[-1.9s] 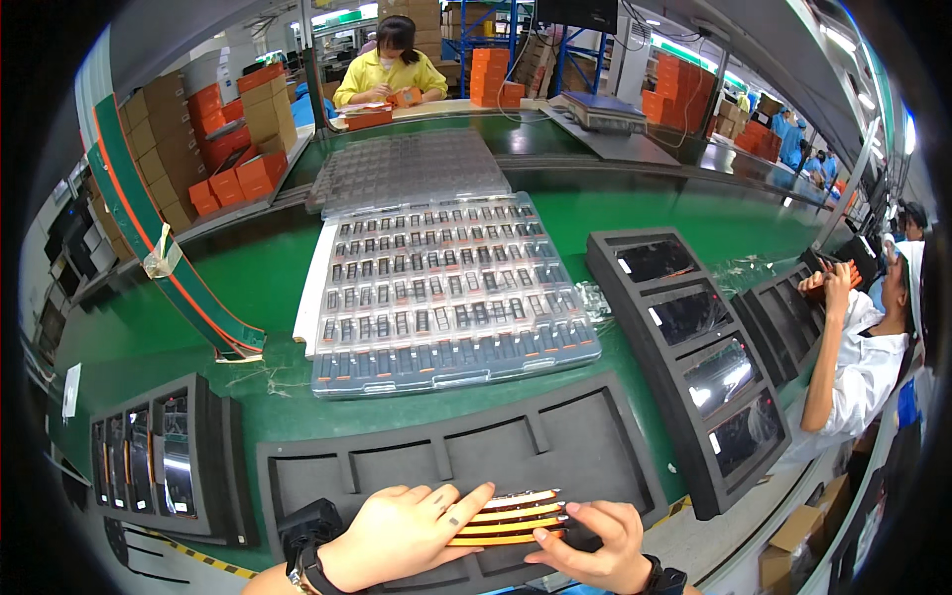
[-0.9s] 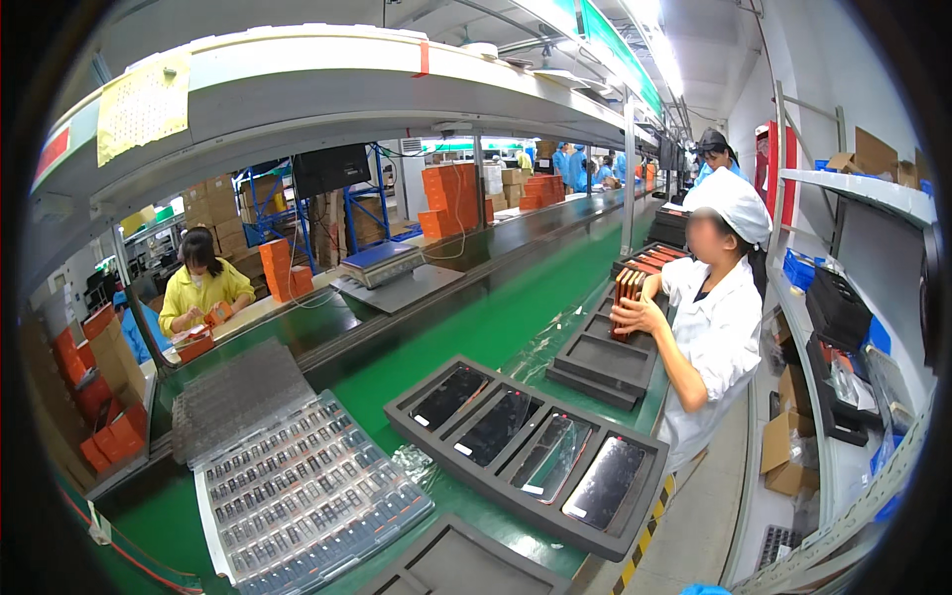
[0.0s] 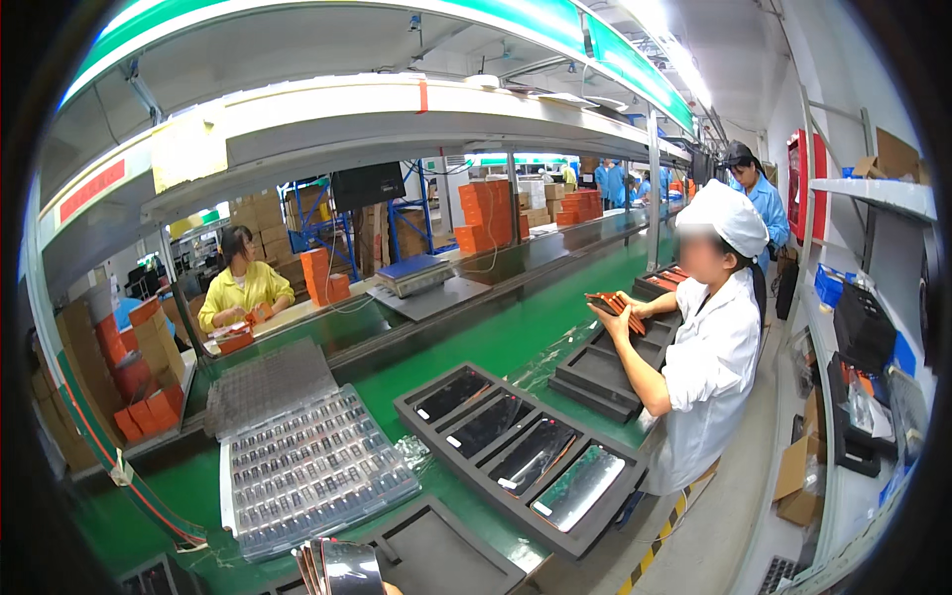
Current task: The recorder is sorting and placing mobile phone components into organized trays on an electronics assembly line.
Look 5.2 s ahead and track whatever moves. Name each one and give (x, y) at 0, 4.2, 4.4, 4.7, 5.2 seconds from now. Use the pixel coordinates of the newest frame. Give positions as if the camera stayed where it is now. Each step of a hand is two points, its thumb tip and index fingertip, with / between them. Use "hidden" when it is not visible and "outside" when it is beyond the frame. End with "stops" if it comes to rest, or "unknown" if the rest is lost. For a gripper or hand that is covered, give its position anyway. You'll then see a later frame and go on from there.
black foam four-slot tray: (421, 556) (416, 572) (377, 589) (406, 534) (520, 443)
set of orange-edged phones: (339, 570) (420, 575) (384, 590) (406, 542) (514, 435)
right hand: outside/(356, 582) (496, 579)/(493, 551) (519, 588)/(500, 570) (615, 551)/(607, 520) (601, 505)/(648, 467)

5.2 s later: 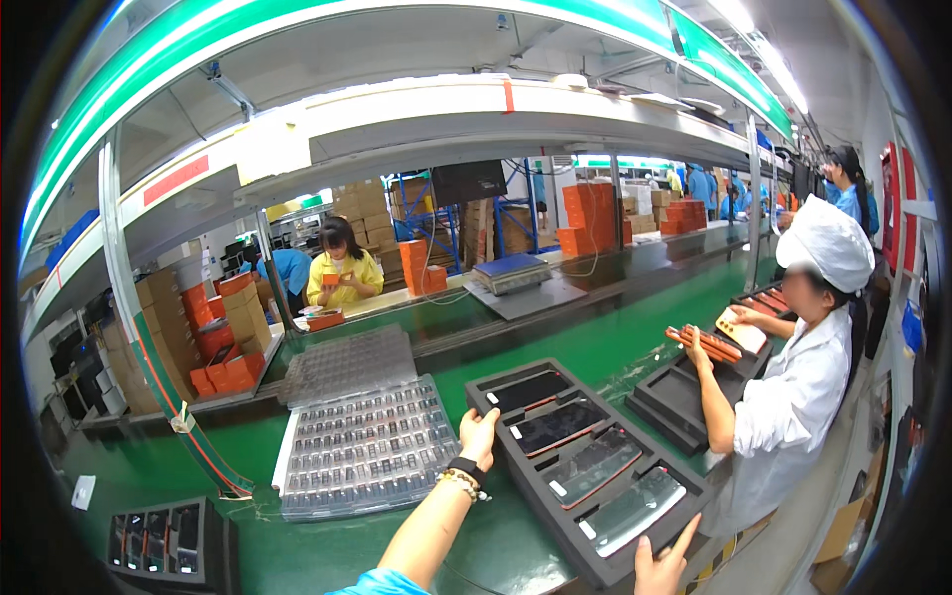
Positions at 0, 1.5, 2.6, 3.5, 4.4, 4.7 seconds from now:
black foam four-slot tray: (158, 540) (340, 538) (371, 567) (392, 568) stops
set of orange-edged phones: (153, 540) hidden (375, 563) (407, 550) (394, 541) (395, 538)
left hand: (496, 411)/(481, 405) outside (281, 591)/(262, 565) (327, 572)/(336, 572) (389, 562)/(404, 570) (392, 555)/(406, 563)
right hand: (640, 543)/(699, 513) outside/(380, 574) (493, 591)/(494, 552) (488, 581)/(485, 572) stops

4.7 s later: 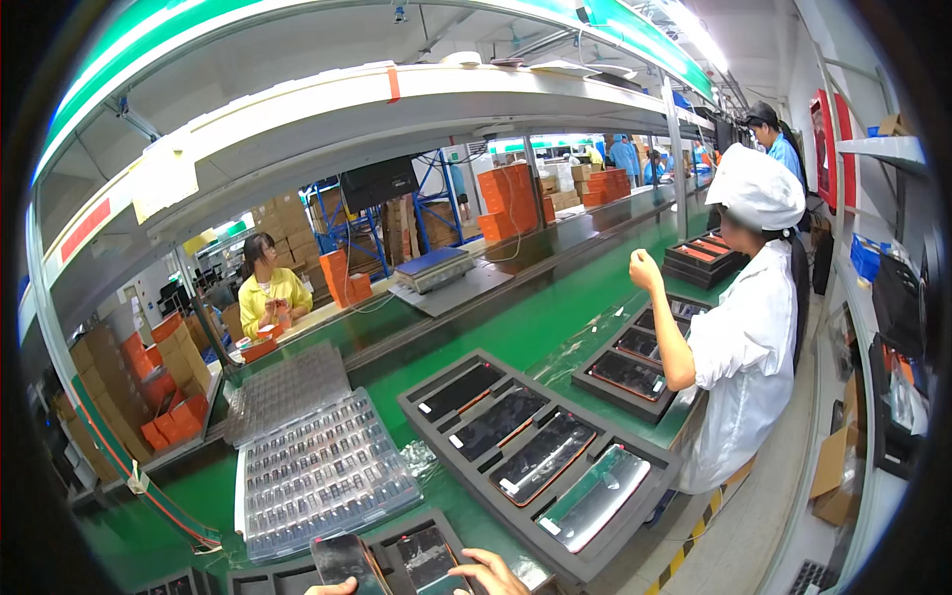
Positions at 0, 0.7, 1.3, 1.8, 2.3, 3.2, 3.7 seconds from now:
set of orange-edged phones: (351, 567) (429, 561) (347, 559) (350, 591) (371, 591) (377, 588) (379, 589)
left hand: (355, 584)/(374, 589) (429, 550)/(449, 551) outside/(344, 585) outside/(346, 580) outside/(365, 570) outside/(370, 578) outside/(370, 579)
right hand: (462, 588)/(455, 581) (486, 574)/(480, 563) (483, 578)/(478, 565) outside/(412, 554) (347, 550)/(349, 528) (359, 437)/(369, 431) (368, 440)/(378, 430)

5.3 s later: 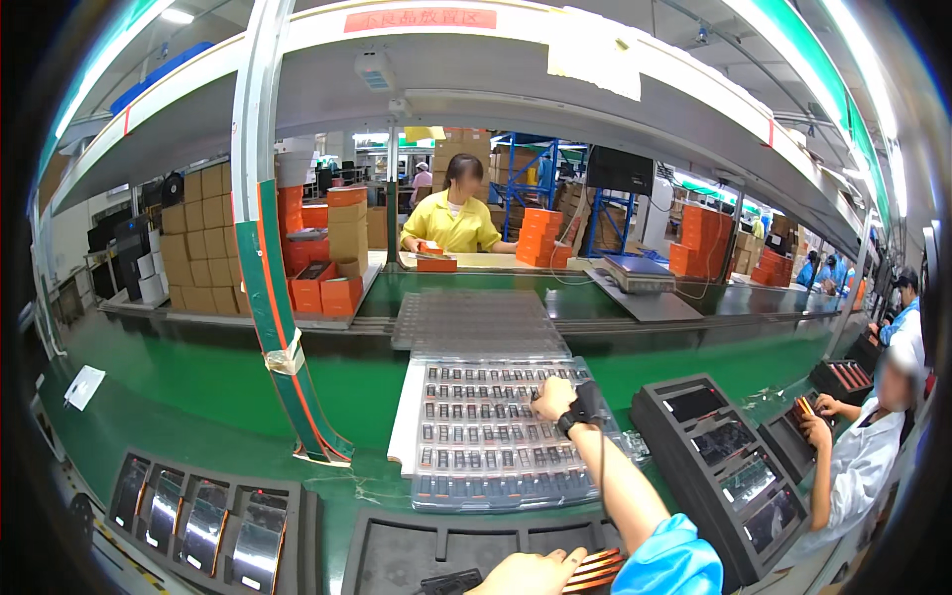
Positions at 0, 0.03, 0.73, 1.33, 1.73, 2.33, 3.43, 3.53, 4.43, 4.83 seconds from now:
left hand: outside/(575, 556) outside/(575, 556) (579, 566)/(596, 521) (579, 571)/(594, 544) (568, 568)/(588, 542) (567, 569)/(573, 554) stops
right hand: (533, 402)/(543, 399) (531, 404)/(541, 402) (584, 558)/(579, 547) (586, 564)/(593, 560) (615, 554)/(623, 558) (623, 547)/(634, 535) (602, 572)/(604, 548) (599, 562)/(602, 542) (608, 569)/(612, 563) (604, 585)/(606, 566)

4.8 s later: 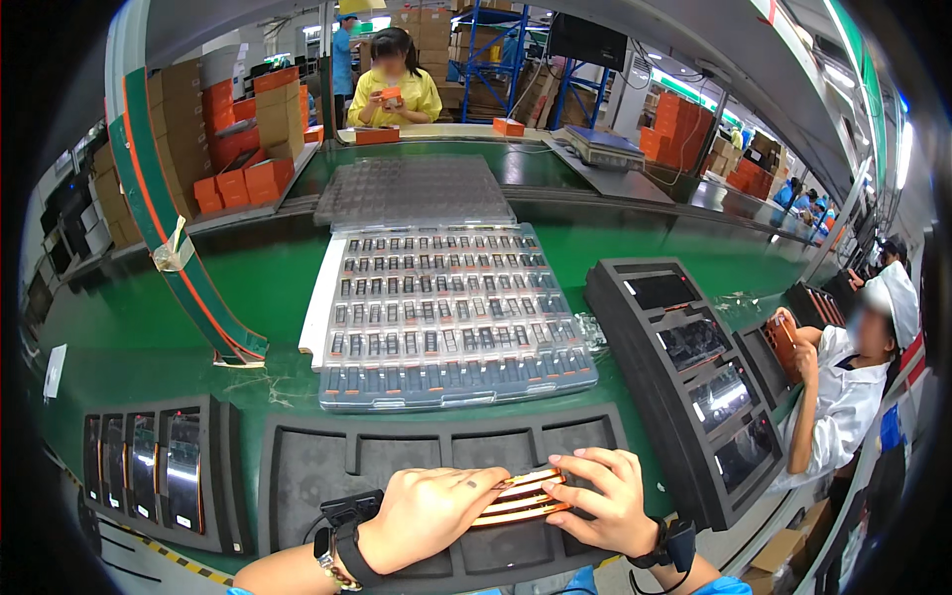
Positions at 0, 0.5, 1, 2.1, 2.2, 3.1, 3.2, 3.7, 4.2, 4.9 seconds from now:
set of orange-edged phones: (518, 498) (514, 504) (517, 500) (507, 510) (508, 507) (523, 500) (522, 499) (522, 500) (510, 488) (487, 468)
left hand: (499, 490)/(501, 479) (500, 494)/(505, 481) (503, 494)/(509, 478) (501, 497)/(504, 483) (503, 494)/(506, 482) (509, 494)/(503, 475) (508, 494)/(501, 476) (506, 494)/(500, 482) (483, 526)/(476, 474) (476, 456)/(487, 462)
right hand: (548, 516)/(551, 492) (525, 495)/(527, 482) (552, 502)/(556, 496) (520, 498)/(520, 491) (528, 494)/(532, 491) (557, 506)/(559, 496) (554, 508)/(557, 499) (551, 526)/(558, 517) (557, 521)/(562, 496) (511, 475)/(508, 449)

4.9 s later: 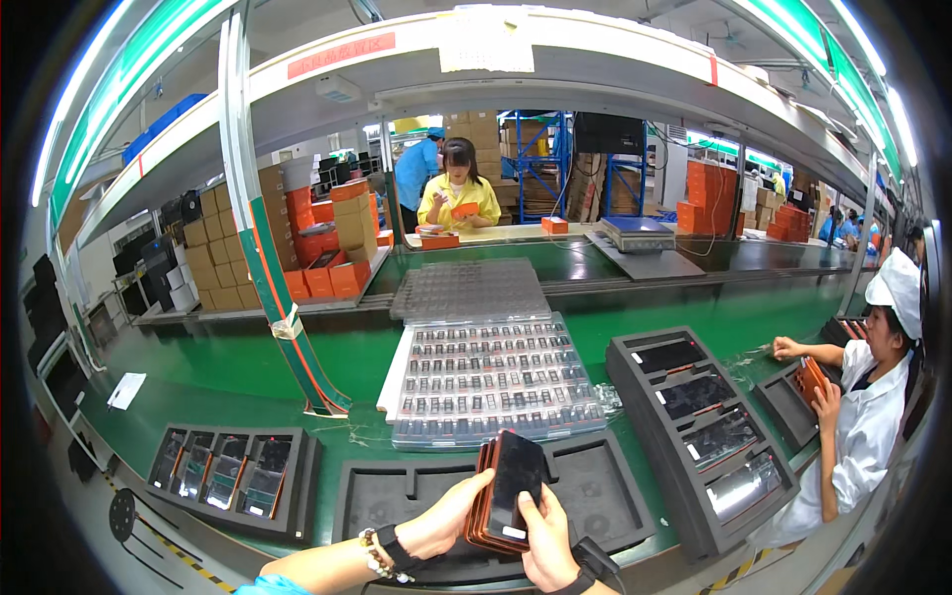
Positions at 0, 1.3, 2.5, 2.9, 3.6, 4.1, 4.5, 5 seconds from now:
black foam four-slot tray: (488, 503) (488, 503) (514, 500) (699, 405) (719, 410) stops
black foam four-slot tray: (226, 473) (226, 473) (226, 473) (226, 473) (226, 473) (230, 473) (273, 508) (450, 544)
set of orange-edged phones: (507, 491) (476, 522) (503, 512) (697, 403) (723, 407) stops
left hand: (498, 478)/(510, 489) (421, 528)/(416, 513) (263, 479)/(276, 466) (587, 324)/(561, 286) (565, 415)/(563, 375) (314, 544)/(289, 511) (365, 542)/(364, 522) (602, 594)/(629, 568)
right hand: (523, 495)/(526, 479) (617, 499)/(630, 469) (695, 563)/(688, 525) (781, 533)/(780, 519) (766, 522)/(763, 511) (665, 566)/(685, 551) (590, 506)/(573, 500) (612, 531)/(613, 504)

